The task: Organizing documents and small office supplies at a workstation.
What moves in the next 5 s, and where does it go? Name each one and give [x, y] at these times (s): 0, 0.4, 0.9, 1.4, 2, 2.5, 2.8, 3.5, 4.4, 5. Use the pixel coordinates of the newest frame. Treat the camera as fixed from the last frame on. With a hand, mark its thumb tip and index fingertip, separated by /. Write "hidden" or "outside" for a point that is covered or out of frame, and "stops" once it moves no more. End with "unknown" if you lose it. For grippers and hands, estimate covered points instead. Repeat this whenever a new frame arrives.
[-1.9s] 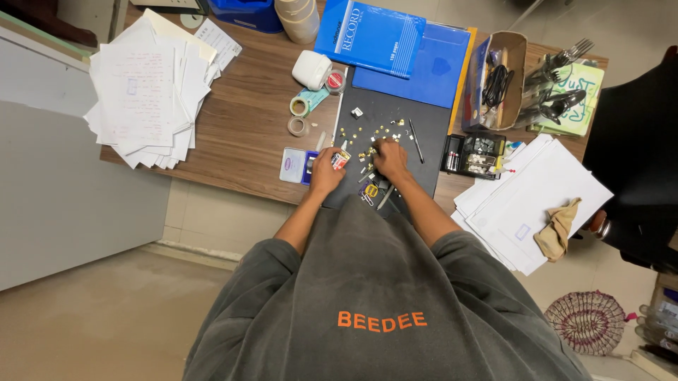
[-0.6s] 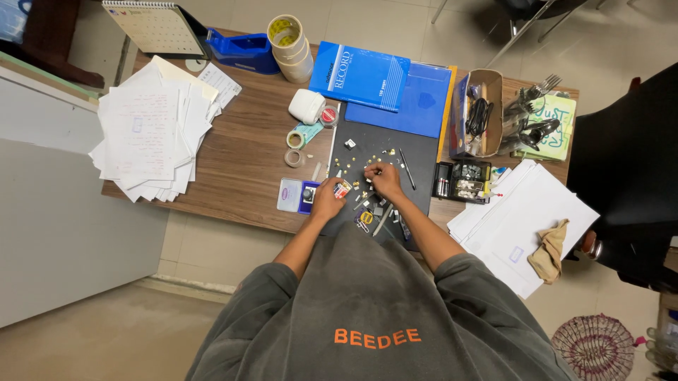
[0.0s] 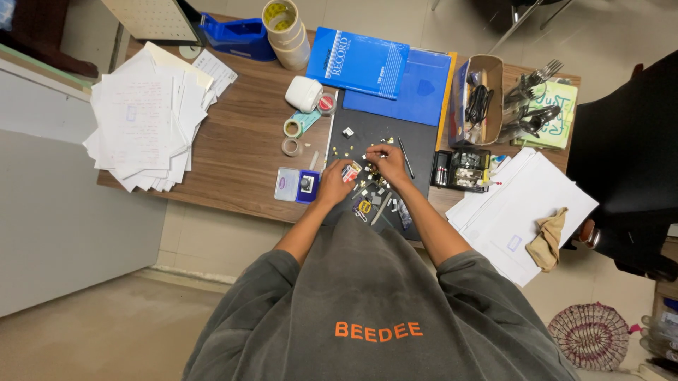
right hand: [367, 156]/[366, 151] [364, 157]/[363, 152] [363, 161]/[361, 156] [379, 172]/[375, 166] [378, 179]/[374, 172] [368, 160]/[370, 157] [359, 162]/[361, 159] [363, 168]/[365, 165] [363, 170]/[365, 168] [375, 173]/[377, 172]

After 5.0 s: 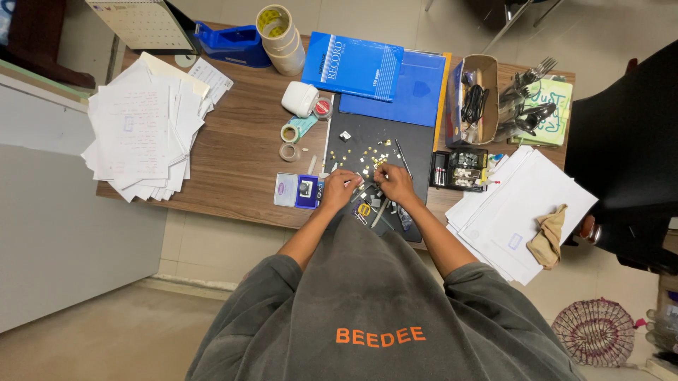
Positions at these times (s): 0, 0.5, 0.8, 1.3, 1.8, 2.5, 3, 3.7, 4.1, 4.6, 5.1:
small red and white thumbtack box: [353, 183] [355, 185] [355, 186] [343, 179] [339, 182] [335, 177] [352, 182] [342, 186] stops
left hand: [359, 180]/[356, 176] [364, 184]/[359, 182] [362, 185]/[360, 181] [349, 181]/[345, 170] [345, 183]/[340, 172] [342, 180]/[335, 168] [360, 184]/[357, 173] [348, 189]/[344, 176] stops
right hand: [376, 176]/[377, 175] [373, 182]/[375, 181] [374, 181]/[374, 179] [384, 176]/[381, 174] [377, 149]/[377, 146] [365, 150]/[365, 144] [362, 174]/[360, 169] [373, 151]/[370, 140] [374, 156]/[368, 147] stops

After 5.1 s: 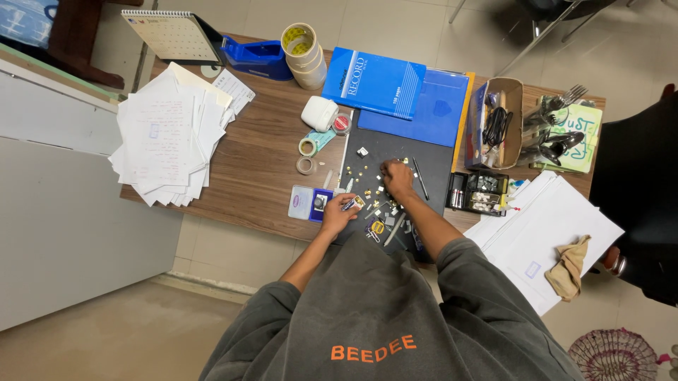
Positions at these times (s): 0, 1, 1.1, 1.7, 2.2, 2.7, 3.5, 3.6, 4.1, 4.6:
small red and white thumbtack box: [353, 203] [353, 205] [353, 205] [352, 206] [355, 204] [360, 196] [361, 191] [361, 192] [349, 207] [346, 208]
left hand: [358, 209]/[356, 195] [359, 210]/[357, 197] [359, 210]/[357, 198] [358, 210]/[355, 197] [361, 209]/[357, 193] [365, 199]/[364, 185] [368, 197]/[365, 176] [368, 197]/[365, 177] [351, 208]/[348, 193] [348, 211]/[344, 194]
right hand: [387, 172]/[383, 169] [389, 177]/[385, 170] [388, 178]/[385, 170] [388, 180]/[384, 170] [389, 169]/[390, 167] [367, 183]/[369, 179] [369, 183]/[369, 180] [367, 185]/[368, 182] [368, 173]/[367, 170] [353, 183]/[354, 175]

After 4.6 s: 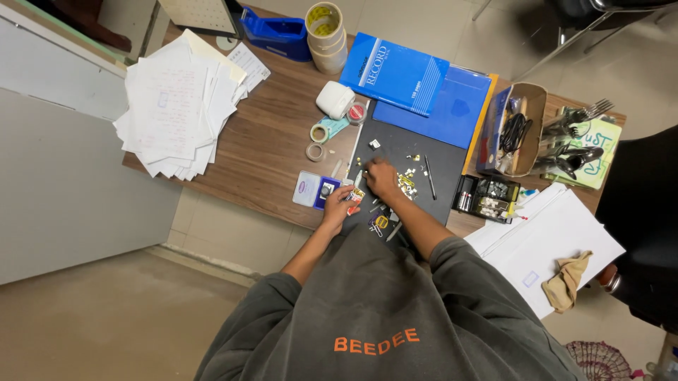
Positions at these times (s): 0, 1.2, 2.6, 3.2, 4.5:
small red and white thumbtack box: [354, 200] [372, 196] [355, 194] [354, 195] [374, 185]
left hand: [356, 203]/[354, 186] [375, 199]/[374, 182] [356, 197]/[354, 180] [356, 198]/[354, 180] [379, 191]/[380, 170]
right hand: [364, 175]/[366, 168] [377, 184]/[381, 183] [373, 158]/[370, 156] [364, 165]/[356, 157] [385, 181]/[384, 177]

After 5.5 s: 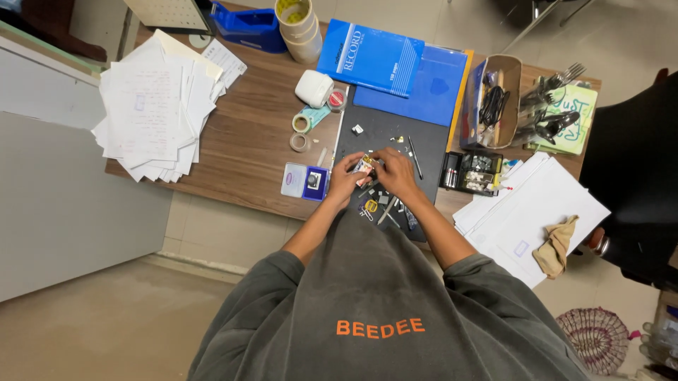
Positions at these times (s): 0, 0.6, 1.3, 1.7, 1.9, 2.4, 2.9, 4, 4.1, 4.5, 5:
small red and white thumbtack box: [363, 170] [365, 172] [369, 163] [363, 167] [364, 170] [392, 188] [456, 166] [452, 160] [447, 156] [433, 160] [433, 160]
left hand: [366, 174]/[363, 154] [368, 160]/[368, 155] [370, 160]/[372, 150] [356, 149]/[369, 149] [360, 155]/[368, 152] [387, 185]/[392, 173] [439, 168]/[437, 158] [440, 170]/[442, 152] [437, 163]/[436, 145] [386, 178]/[384, 171] [337, 190]/[337, 183]
right hand: [373, 163]/[372, 157] [373, 162]/[371, 157] [382, 154]/[379, 151] [376, 163]/[371, 156] [367, 172]/[369, 159] [385, 201]/[395, 176] [446, 215]/[459, 198] [475, 224]/[478, 215] [474, 224]/[476, 215] [448, 211]/[448, 203] [382, 185]/[380, 181]

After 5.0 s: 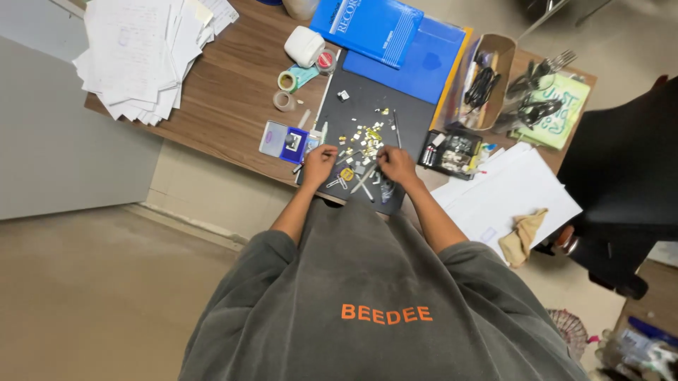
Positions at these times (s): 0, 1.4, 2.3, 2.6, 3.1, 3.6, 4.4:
strip of metal staples: [335, 183] hidden [350, 129] [342, 116] [342, 116] hidden hidden
left hand: [334, 155]/[335, 148] [345, 163]/[341, 148] [339, 140]/[346, 137] [339, 129]/[342, 129] [343, 130]/[346, 130] [346, 131]/[351, 128] [348, 138]/[354, 135]
right hand: [381, 157]/[379, 154] [354, 177]/[353, 167] [364, 180]/[360, 168] [365, 181]/[361, 170] [362, 181]/[361, 173] [364, 146]/[363, 147] [376, 142]/[368, 140]

